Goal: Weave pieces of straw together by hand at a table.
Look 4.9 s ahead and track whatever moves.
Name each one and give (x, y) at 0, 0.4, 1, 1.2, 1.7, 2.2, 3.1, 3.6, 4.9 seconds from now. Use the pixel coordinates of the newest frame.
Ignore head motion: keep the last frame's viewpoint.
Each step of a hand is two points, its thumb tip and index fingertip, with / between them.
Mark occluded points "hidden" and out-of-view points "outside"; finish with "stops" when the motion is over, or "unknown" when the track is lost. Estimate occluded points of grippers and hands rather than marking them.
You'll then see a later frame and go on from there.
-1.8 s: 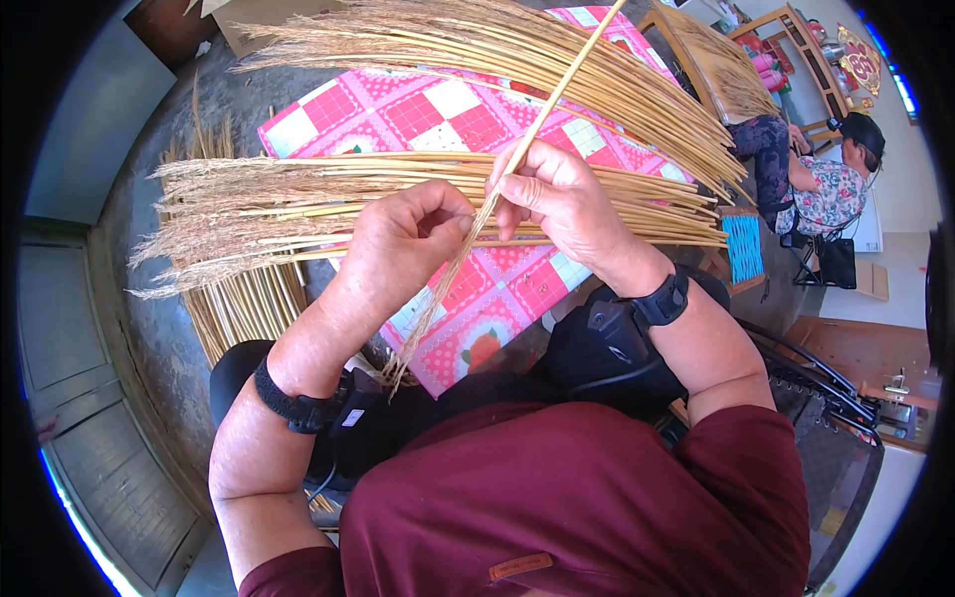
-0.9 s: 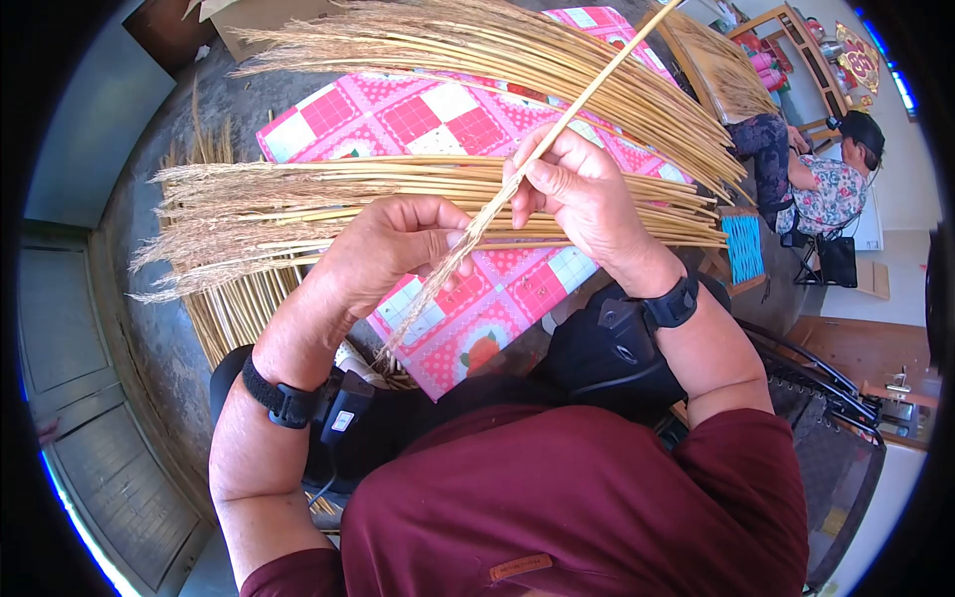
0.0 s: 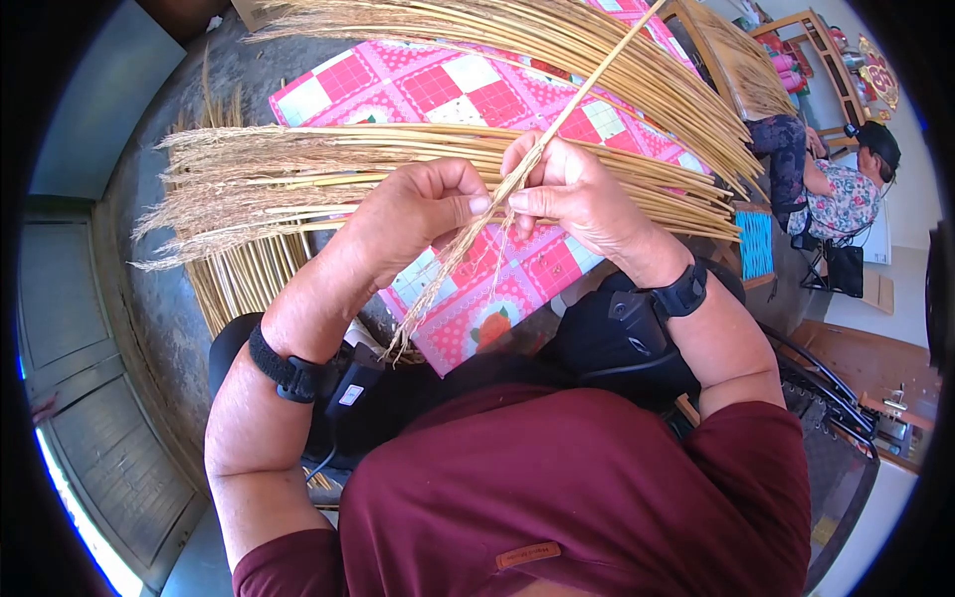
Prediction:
straw stalk with feathery tip: (530, 160) (537, 155) (569, 218) (568, 181) (555, 134) (547, 140) (543, 145) (537, 150) (544, 162)
left hand: (491, 203)/(484, 212) (489, 200)/(488, 207) (504, 248)/(500, 237) (447, 129)/(440, 109) (410, 89)/(429, 113) (403, 106)/(415, 119) (437, 113)/(444, 121) (417, 113)/(426, 116) (450, 139)/(446, 154)
right hand: (514, 194)/(507, 175) (521, 194)/(506, 172) (580, 224)/(576, 217) (577, 188)/(577, 184) (569, 144)/(571, 140) (559, 152)/(560, 147) (553, 151)/(552, 152) (552, 158)/(548, 162) (553, 164)/(550, 168)

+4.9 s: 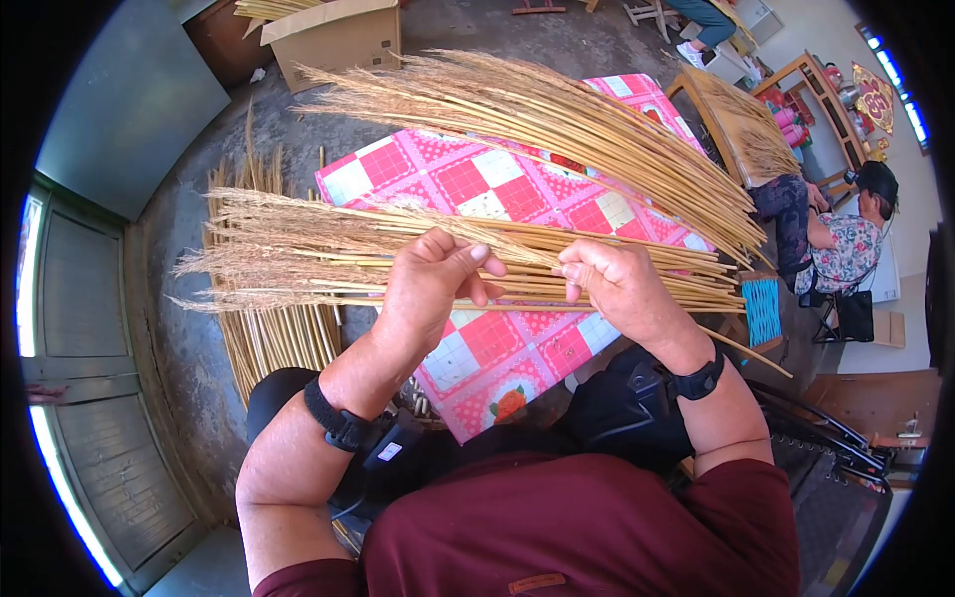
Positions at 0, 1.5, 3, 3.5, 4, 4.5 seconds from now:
straw stalk with feathery tip: hidden hidden (551, 169) (572, 228) (558, 232) (557, 229)
left hand: (482, 244)/(478, 256) (400, 233)/(411, 222) (490, 167)/(475, 140) (465, 179)/(472, 179) (492, 207)/(499, 219) (485, 206)/(490, 214)
right hand: (566, 267)/(563, 270) (600, 138)/(598, 135) (589, 199)/(591, 182) (572, 251)/(582, 222) (561, 234)/(564, 230) (559, 231)/(563, 229)

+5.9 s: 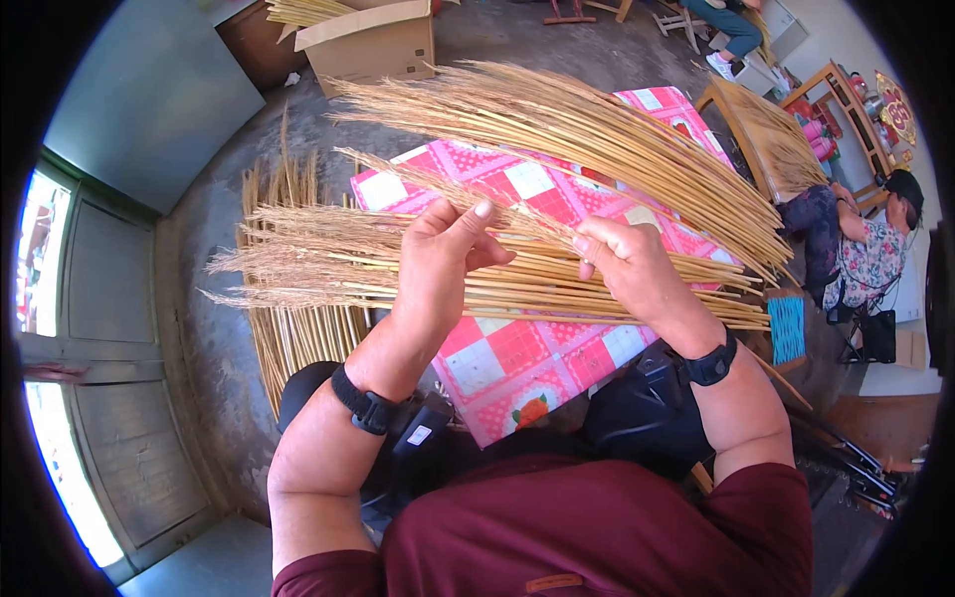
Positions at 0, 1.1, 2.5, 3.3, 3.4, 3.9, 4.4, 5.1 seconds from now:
straw stalk with feathery tip: (571, 239) (566, 249) (559, 252) (553, 236) (553, 232) (562, 243) (562, 250) (547, 243)
left hand: (485, 203)/(489, 214) (526, 241)/(532, 243) (491, 223)/(507, 227) (484, 219)/(506, 232) (487, 220)/(505, 232) (494, 222)/(500, 227) (511, 231)/(514, 232) (489, 218)/(492, 214)
right hand: (580, 239)/(578, 250) (552, 236)/(549, 241) (535, 216)/(528, 229) (540, 211)/(537, 226) (540, 209)/(537, 225) (545, 210)/(541, 229) (539, 216)/(535, 233) (525, 232)/(529, 237)

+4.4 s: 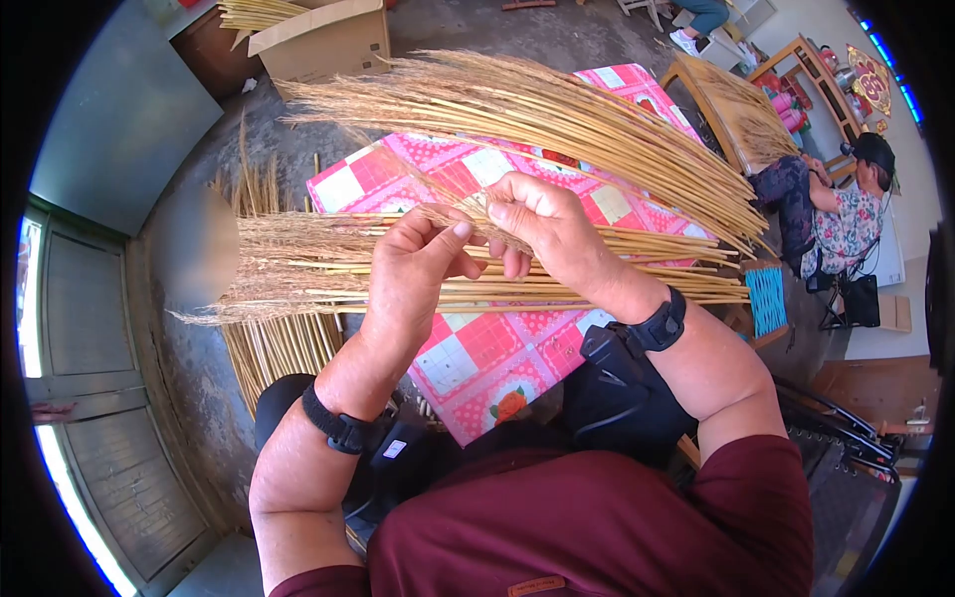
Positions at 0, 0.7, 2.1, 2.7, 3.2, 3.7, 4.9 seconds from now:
left hand: (466, 223)/(471, 223) (441, 211)/(445, 207) (347, 180)/(357, 172) (412, 203)/(409, 191) (401, 194)/(405, 197) (394, 193)/(403, 190) (390, 192)/(398, 195)
right hand: (495, 204)/(493, 223) (481, 223)/(487, 228) (522, 211)/(516, 210) (551, 249)/(560, 263) (547, 252)/(556, 266) (541, 254)/(553, 254) (550, 238)/(551, 229)

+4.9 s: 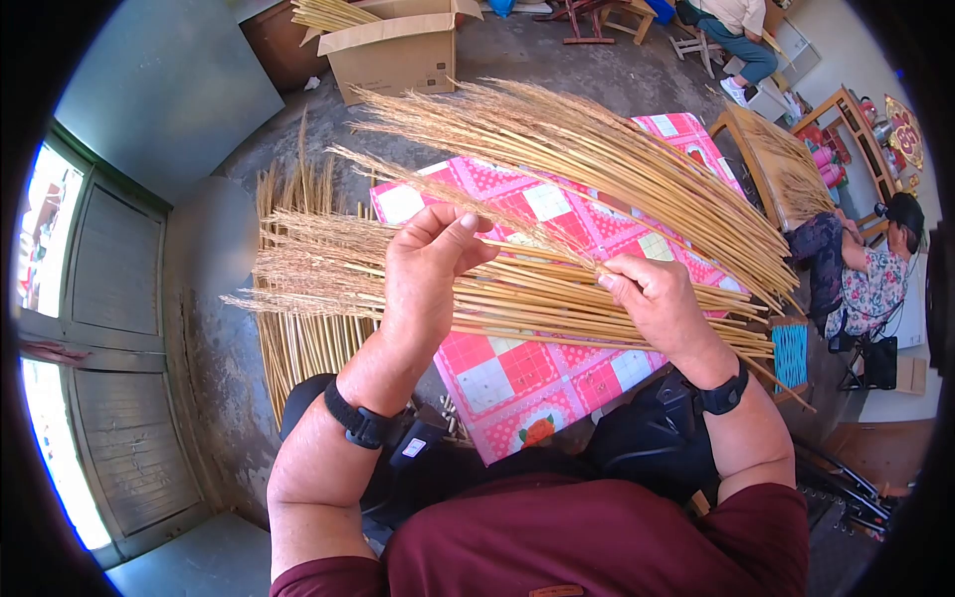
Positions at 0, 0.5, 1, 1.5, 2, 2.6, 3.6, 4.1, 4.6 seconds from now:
left hand: (469, 217)/(475, 221) (473, 219)/(475, 221) (436, 194)/(444, 193) (491, 212)/(492, 210) (482, 211)/(484, 219) (515, 258)/(515, 254) (476, 298)/(477, 297) (480, 296)/(487, 297) (483, 299)/(486, 290)
right hand: (605, 280)/(606, 271) (610, 280)/(609, 274) (615, 281)/(612, 274) (620, 278)/(616, 275) (613, 277)/(611, 276) (617, 262)/(615, 266) (490, 303)/(488, 296) (499, 293)/(499, 297) (500, 296)/(500, 299)

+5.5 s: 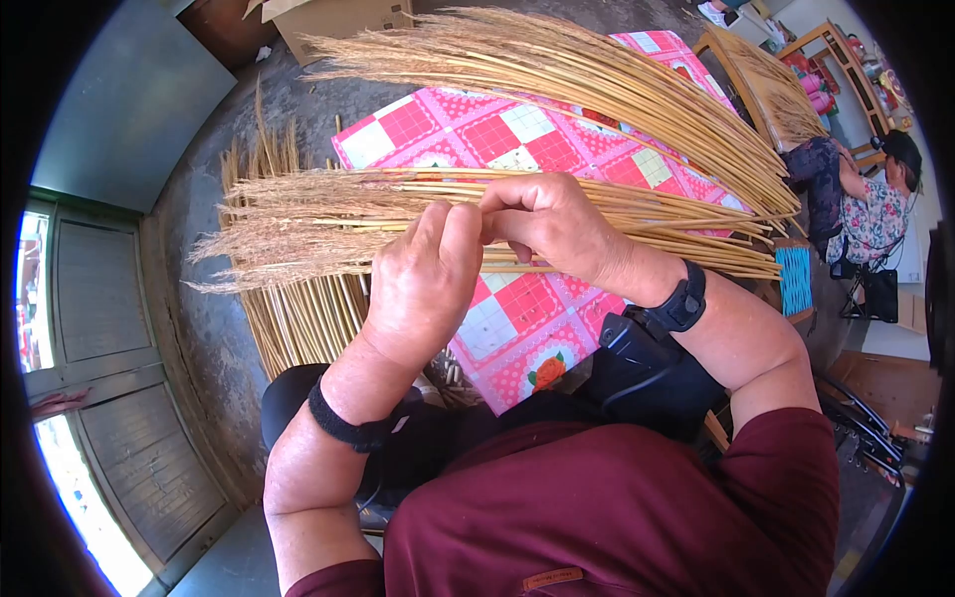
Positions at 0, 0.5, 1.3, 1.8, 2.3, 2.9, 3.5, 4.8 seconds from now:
straw stalk with feathery tip: hidden hidden hidden hidden hidden hidden (608, 207) (633, 215)
left hand: (466, 230)/(468, 222) (439, 207)/(445, 197) (460, 220)/(465, 211) (444, 207)/(446, 197) (456, 217)/(461, 203) (451, 193)/(472, 197) (439, 172)/(467, 173) (535, 194)/(548, 188)
right hand: (487, 228)/(479, 233) (490, 217)/(493, 233) (482, 221)/(484, 231) (480, 225)/(478, 239) (483, 217)/(484, 235) (500, 208)/(496, 207) (624, 213)/(625, 203) (650, 222)/(666, 217)

